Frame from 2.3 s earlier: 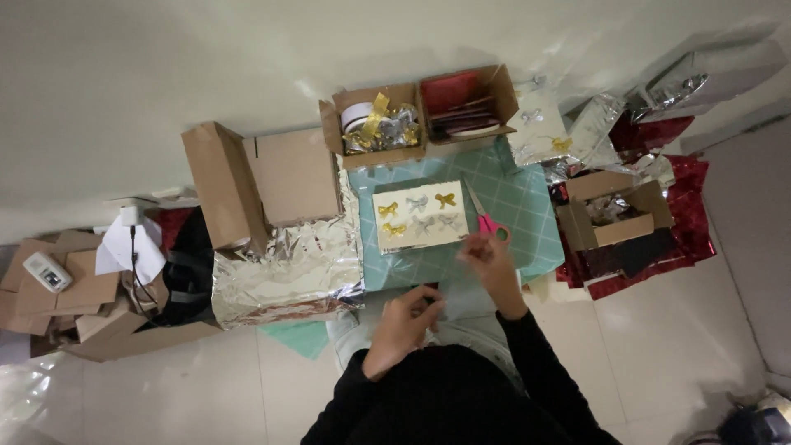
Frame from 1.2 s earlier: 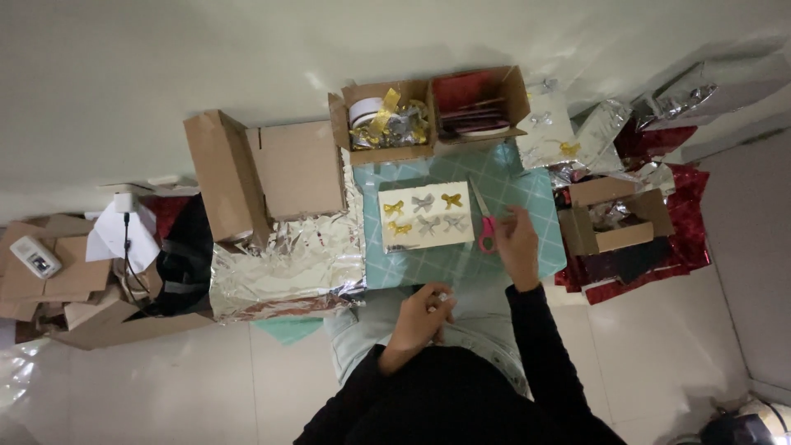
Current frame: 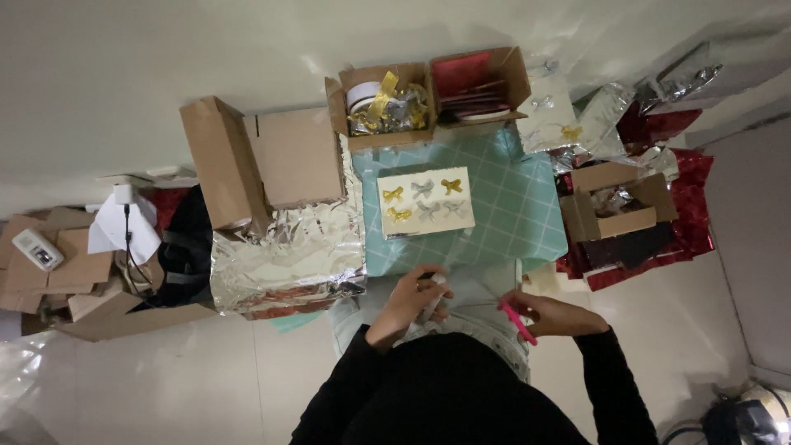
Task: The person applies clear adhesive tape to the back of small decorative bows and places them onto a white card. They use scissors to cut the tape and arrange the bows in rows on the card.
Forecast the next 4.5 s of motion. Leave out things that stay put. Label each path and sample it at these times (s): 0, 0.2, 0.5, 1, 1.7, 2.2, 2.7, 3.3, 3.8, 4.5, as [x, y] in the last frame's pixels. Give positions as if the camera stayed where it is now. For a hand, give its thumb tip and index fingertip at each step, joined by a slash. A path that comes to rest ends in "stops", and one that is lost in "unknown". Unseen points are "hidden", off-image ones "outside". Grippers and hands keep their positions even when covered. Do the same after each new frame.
pink-handled scissors: [507, 313] [500, 310] [494, 305] [492, 301] [494, 303] [500, 304] [541, 261] [492, 225] [482, 203] [485, 217]
right hand: [520, 336]/[500, 307] [516, 331]/[494, 309] [510, 322]/[490, 306] [506, 316]/[489, 305] [511, 316]/[492, 304] [518, 324]/[499, 301] [540, 274]/[536, 252] [494, 231]/[494, 227] [480, 232]/[479, 211] [467, 221]/[481, 196]

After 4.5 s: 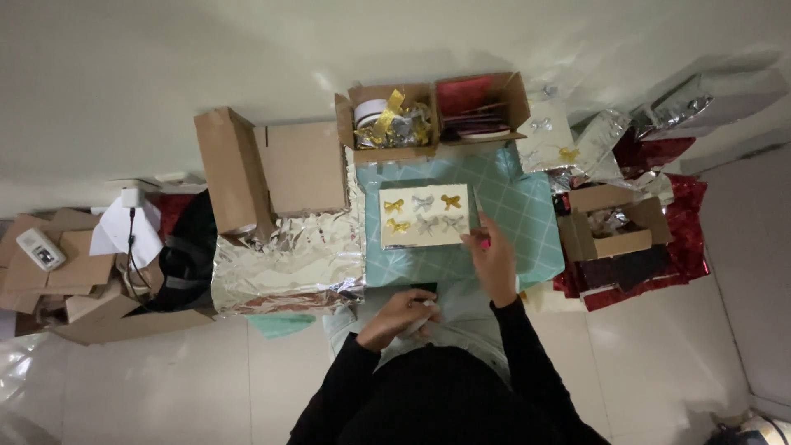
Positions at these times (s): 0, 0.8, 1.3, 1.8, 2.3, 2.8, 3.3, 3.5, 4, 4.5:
clear tape roll: [418, 323] [473, 292] [526, 227] [510, 211] stops
strip of clear tape: hidden hidden hidden [448, 262] [460, 252] [465, 247] [468, 247] [464, 254] [456, 262] [442, 265]
left hand: [431, 308]/[436, 297] [448, 300]/[446, 274] [441, 269]/[436, 251] [450, 269]/[448, 261] [457, 266]/[455, 257] [460, 260]/[462, 253] [462, 263]/[465, 253] [456, 271]/[460, 258] [448, 287]/[452, 271] [436, 289]/[434, 270]
right hand: [465, 236]/[479, 212] [487, 279]/[482, 277] [539, 221]/[543, 219] [499, 235]/[498, 230] [471, 231]/[472, 223] [471, 229]/[471, 220] [478, 227]/[476, 222] [498, 233]/[481, 244] [467, 247]/[462, 246] [456, 260]/[456, 257]

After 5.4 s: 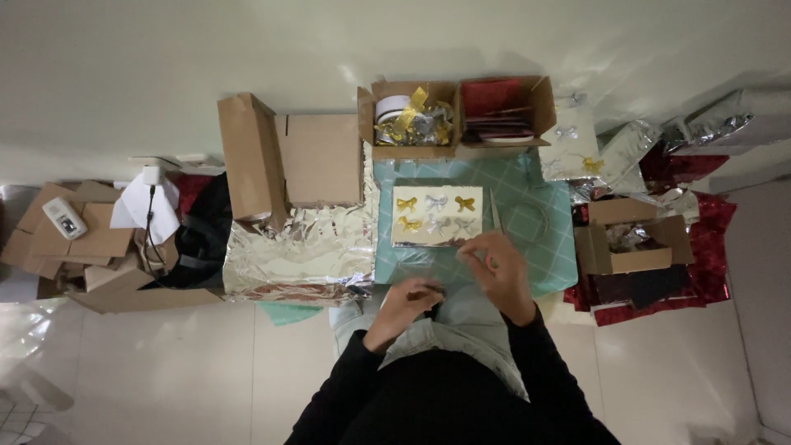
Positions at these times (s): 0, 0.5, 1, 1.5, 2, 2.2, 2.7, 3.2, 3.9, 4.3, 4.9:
strip of clear tape: [450, 272] [428, 242] [417, 222] [434, 250] [416, 207] [406, 205] [405, 205] [407, 215] [406, 215] [406, 215] [418, 225]
left hand: [435, 296]/[434, 281] [422, 279]/[424, 275] [416, 256]/[414, 254] [420, 289]/[420, 283] [370, 333]/[371, 331] [354, 328]/[358, 331] [354, 326]/[358, 328] [356, 327]/[360, 329] [356, 328]/[361, 328] [358, 327]/[361, 329] [362, 325]/[366, 327]
right hand: [464, 254]/[466, 249] [437, 210]/[439, 204] [418, 185]/[419, 183] [446, 220]/[445, 207] [422, 203]/[422, 195] [409, 202]/[412, 194] [409, 203]/[414, 196] [413, 237]/[414, 220] [412, 233]/[411, 219] [412, 233]/[412, 220] [422, 229]/[424, 222]

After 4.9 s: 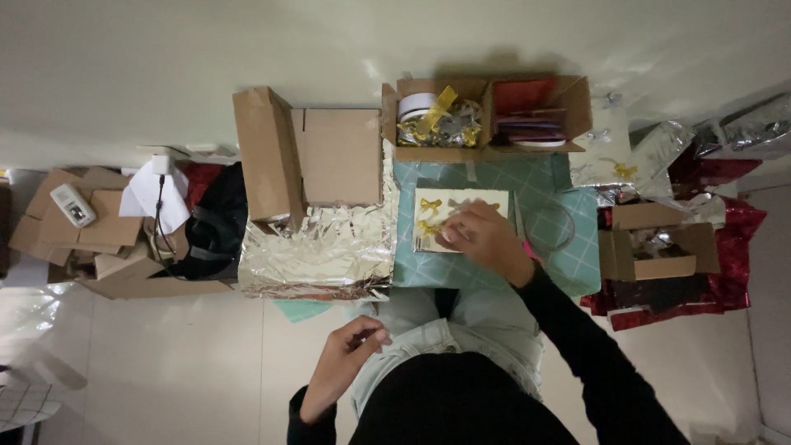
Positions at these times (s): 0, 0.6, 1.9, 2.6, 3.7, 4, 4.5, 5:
strip of clear tape: [441, 232] [437, 300] [473, 273] [477, 288] [433, 246] [433, 246] [432, 248] [453, 245]
left hand: [382, 334]/[385, 335] [427, 336]/[431, 333] [451, 288]/[441, 289] [457, 308]/[448, 305] [443, 332]/[438, 329] [443, 331]/[439, 327] [443, 332]/[437, 329] [440, 330]/[441, 322]
right hand: [446, 237]/[447, 229] [461, 275]/[439, 285] [495, 273]/[501, 255] [494, 289]/[499, 273] [436, 251]/[435, 242] [435, 250]/[434, 240] [434, 251]/[433, 240] [460, 252]/[454, 228]

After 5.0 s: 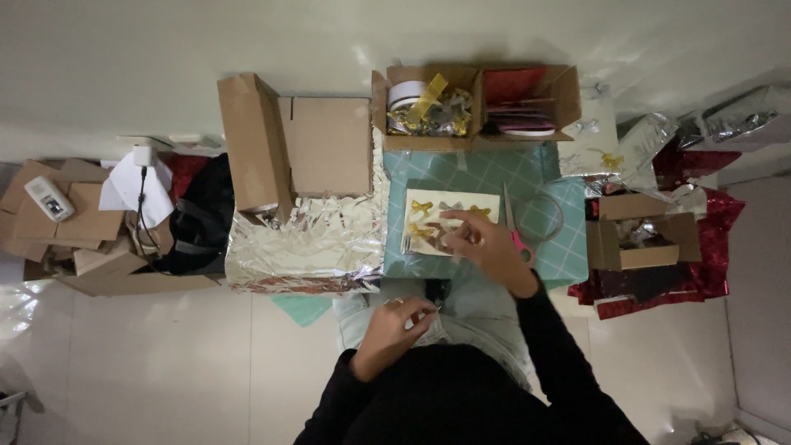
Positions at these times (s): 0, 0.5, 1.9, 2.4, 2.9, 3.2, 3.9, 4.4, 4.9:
strip of clear tape: [441, 232] [425, 238] [413, 219] stops
left hand: [430, 318]/[430, 310] [424, 282]/[423, 273] [420, 252]/[400, 250] stops
right hand: [448, 239]/[443, 216] [440, 214]/[428, 191] [419, 184]/[420, 174] [418, 185]/[420, 175] [417, 187]/[420, 177] stops

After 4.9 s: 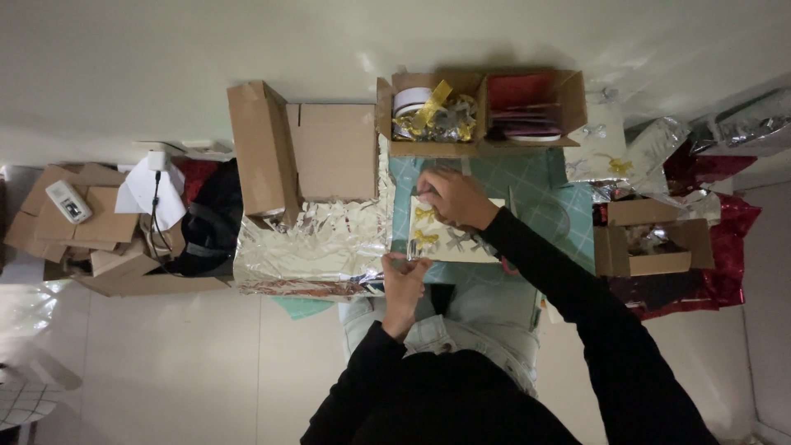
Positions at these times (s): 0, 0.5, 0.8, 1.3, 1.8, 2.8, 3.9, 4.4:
left hand: [426, 260]/[406, 256] [425, 260]/[405, 256] [425, 261]/[406, 257] [425, 262]/[404, 255] [426, 260]/[405, 254] [400, 270]/[401, 264] [422, 257]/[424, 241] [421, 258]/[421, 241]
right hand: [422, 198]/[424, 188] [421, 195]/[423, 192] [429, 201]/[423, 195] [427, 206]/[425, 198] [436, 234]/[438, 227] [431, 255]/[431, 251] [432, 246]/[425, 236] [430, 243]/[427, 233]

